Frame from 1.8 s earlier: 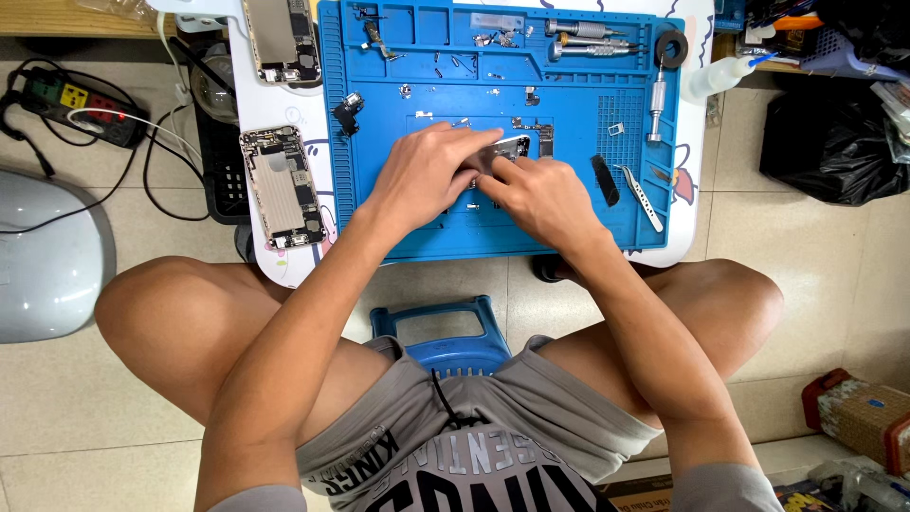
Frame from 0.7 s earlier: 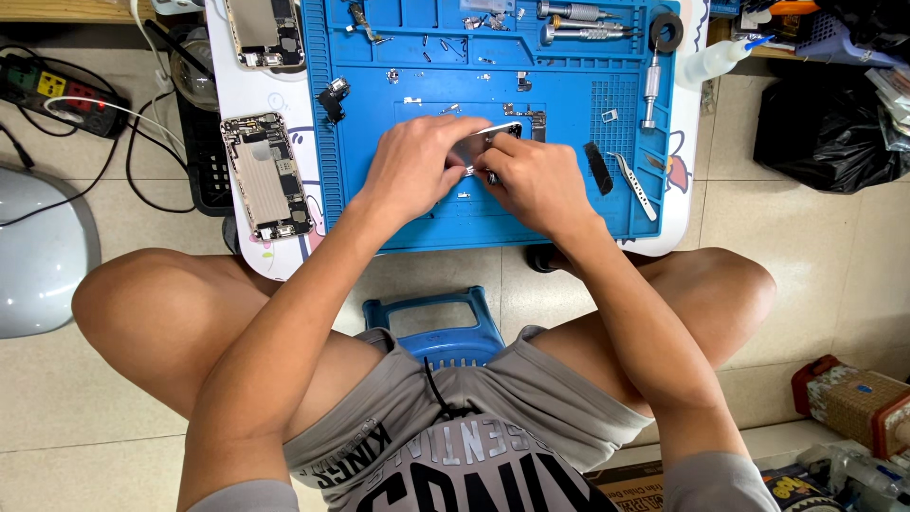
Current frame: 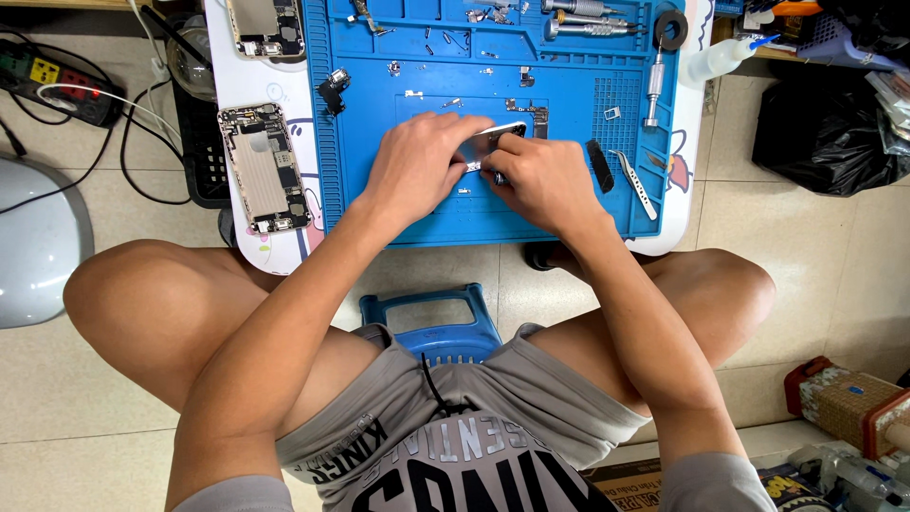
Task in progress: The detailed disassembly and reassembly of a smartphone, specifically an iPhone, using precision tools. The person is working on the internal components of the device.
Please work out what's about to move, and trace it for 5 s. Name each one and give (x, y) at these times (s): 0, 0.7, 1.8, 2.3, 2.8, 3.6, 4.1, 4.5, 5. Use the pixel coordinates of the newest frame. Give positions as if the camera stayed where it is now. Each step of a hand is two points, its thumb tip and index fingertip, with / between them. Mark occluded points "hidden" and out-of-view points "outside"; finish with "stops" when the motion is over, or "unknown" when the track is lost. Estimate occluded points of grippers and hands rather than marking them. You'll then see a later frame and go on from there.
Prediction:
light blue precision screwdriver: (499, 178) (501, 180) (515, 154) (512, 153) (512, 156) (510, 154) (509, 155) (504, 152) (501, 146)
left hand: (458, 164)/(490, 122) (460, 171)/(488, 132) (463, 169)/(484, 138) (466, 169)/(481, 139) (467, 171)/(480, 141) (468, 169)/(481, 140) (468, 171)/(481, 140) (468, 171)/(480, 143) (466, 167)/(475, 148)
right hand: (493, 172)/(496, 174) (494, 181)/(492, 171) (498, 145)/(505, 153) (493, 146)/(501, 150) (488, 148)/(498, 152) (488, 149)/(497, 153) (487, 151)/(495, 155) (483, 152)/(498, 145) (486, 150)/(498, 131)

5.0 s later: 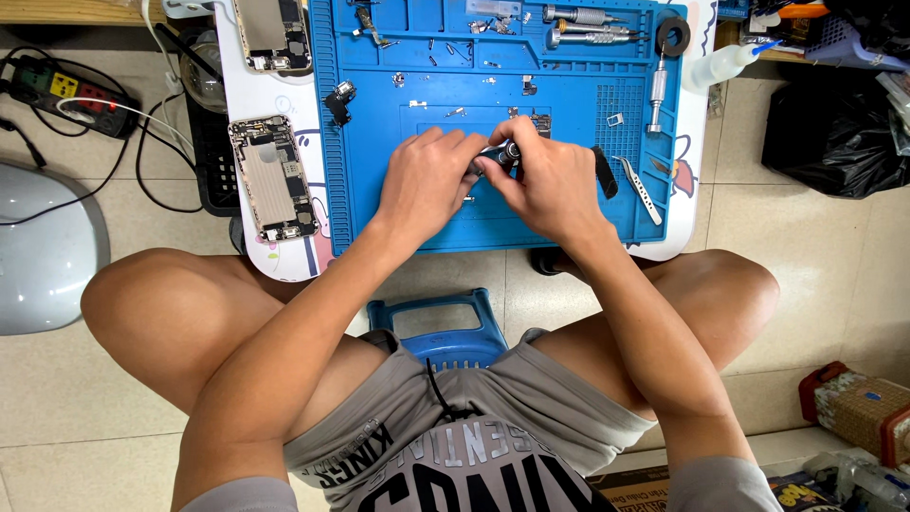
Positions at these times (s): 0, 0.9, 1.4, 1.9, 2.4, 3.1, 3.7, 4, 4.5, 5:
light blue precision screwdriver: (502, 155) (610, 114) (657, 120) (624, 131) (610, 134) (604, 137) (616, 105) (629, 90) (623, 68) (647, 63)
right hand: (487, 158)/(499, 140) (605, 98)/(625, 87) (657, 102)/(673, 98) (613, 116)/(631, 107) (595, 124)/(610, 112) (584, 129)/(598, 116) (608, 101)/(615, 98) (622, 87)/(623, 81) (639, 48)/(627, 58) (650, 48)/(610, 55)

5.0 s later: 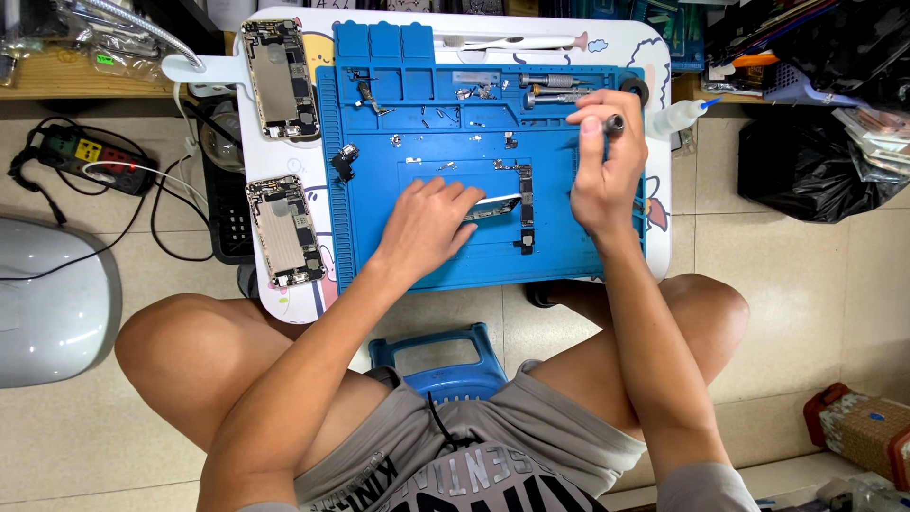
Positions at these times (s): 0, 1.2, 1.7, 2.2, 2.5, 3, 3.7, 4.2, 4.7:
light blue precision screwdriver: (609, 125) (523, 203) (521, 210) (517, 205) (513, 208) (524, 210) (531, 210) (593, 193) (553, 174)
left hand: (470, 224)/(478, 196) (501, 110)/(500, 108) (490, 110)/(496, 123) (501, 116)/(495, 108) (510, 115)/(500, 113) (504, 130)/(500, 142) (477, 179)/(477, 182) (478, 184)/(478, 189) (477, 177)/(478, 180)
right hand: (609, 114)/(578, 118) (528, 196)/(522, 203) (534, 200)/(527, 210) (532, 197)/(526, 209) (532, 202)/(527, 210) (535, 216)/(529, 205) (533, 218)/(530, 212) (584, 154)/(548, 141) (544, 141)/(519, 170)

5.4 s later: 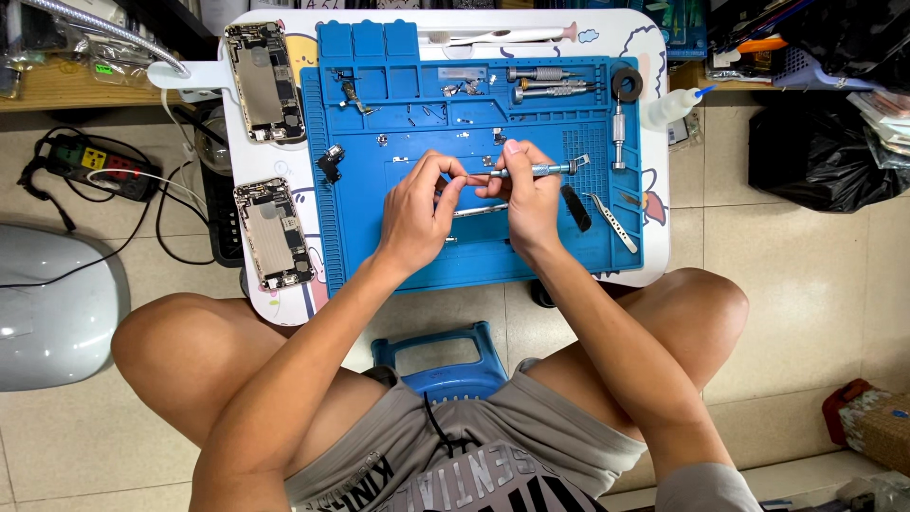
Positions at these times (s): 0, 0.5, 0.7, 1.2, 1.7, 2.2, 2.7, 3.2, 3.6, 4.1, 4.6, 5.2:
light blue precision screwdriver: (529, 171) (526, 172) (525, 172) (525, 173) (527, 172) (528, 170) (529, 171) (528, 170) (526, 169) (527, 165) (553, 168) (520, 191)
left hand: (460, 176)/(460, 179) (458, 177)/(460, 178) (459, 177)/(461, 178) (458, 177)/(463, 178) (459, 177)/(462, 179) (465, 179)/(466, 173) (464, 179)/(468, 174) (464, 178)/(467, 175) (458, 181)/(453, 151) (442, 231)/(452, 205) (448, 218)/(448, 205) (450, 216)/(446, 207)
right hand: (512, 142)/(499, 168) (508, 144)/(495, 169) (507, 144)/(495, 169) (509, 144)/(495, 170) (506, 146)/(493, 169) (512, 145)/(499, 169) (510, 142)/(498, 167) (510, 142)/(497, 167) (515, 142)/(502, 166) (517, 136)/(505, 159) (568, 138)/(533, 171) (508, 185)/(509, 194)

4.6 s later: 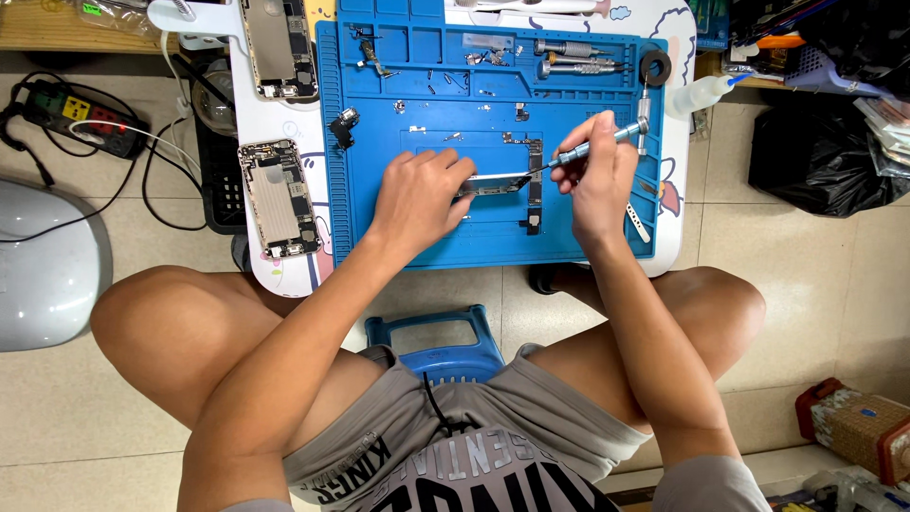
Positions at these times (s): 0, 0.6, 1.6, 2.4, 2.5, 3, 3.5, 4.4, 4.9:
light blue precision screwdriver: (587, 148) (550, 170) (509, 165) (509, 167) (508, 170) (505, 169) (492, 174) (489, 174) hidden
right hand: (608, 117)/(564, 150) (539, 162)/(538, 173) (493, 167)/(503, 166) (492, 165)/(503, 171) (493, 164)/(502, 171) (489, 167)/(501, 169) (484, 171)/(486, 170) (485, 172)/(491, 175) (479, 170)/(476, 169)

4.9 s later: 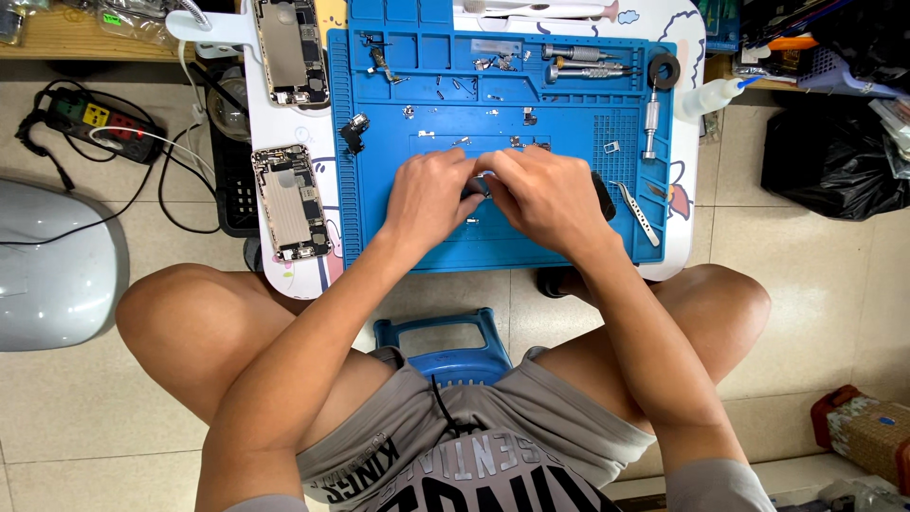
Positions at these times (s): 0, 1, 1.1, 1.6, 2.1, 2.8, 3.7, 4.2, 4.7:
right hand: (489, 173)/(487, 172) (492, 173)/(504, 182) (491, 173)/(503, 182) (495, 172)/(504, 179) (493, 168)/(501, 171) (493, 170)/(497, 174) (486, 168)/(493, 177) (491, 171)/(492, 177) (493, 167)/(503, 172)

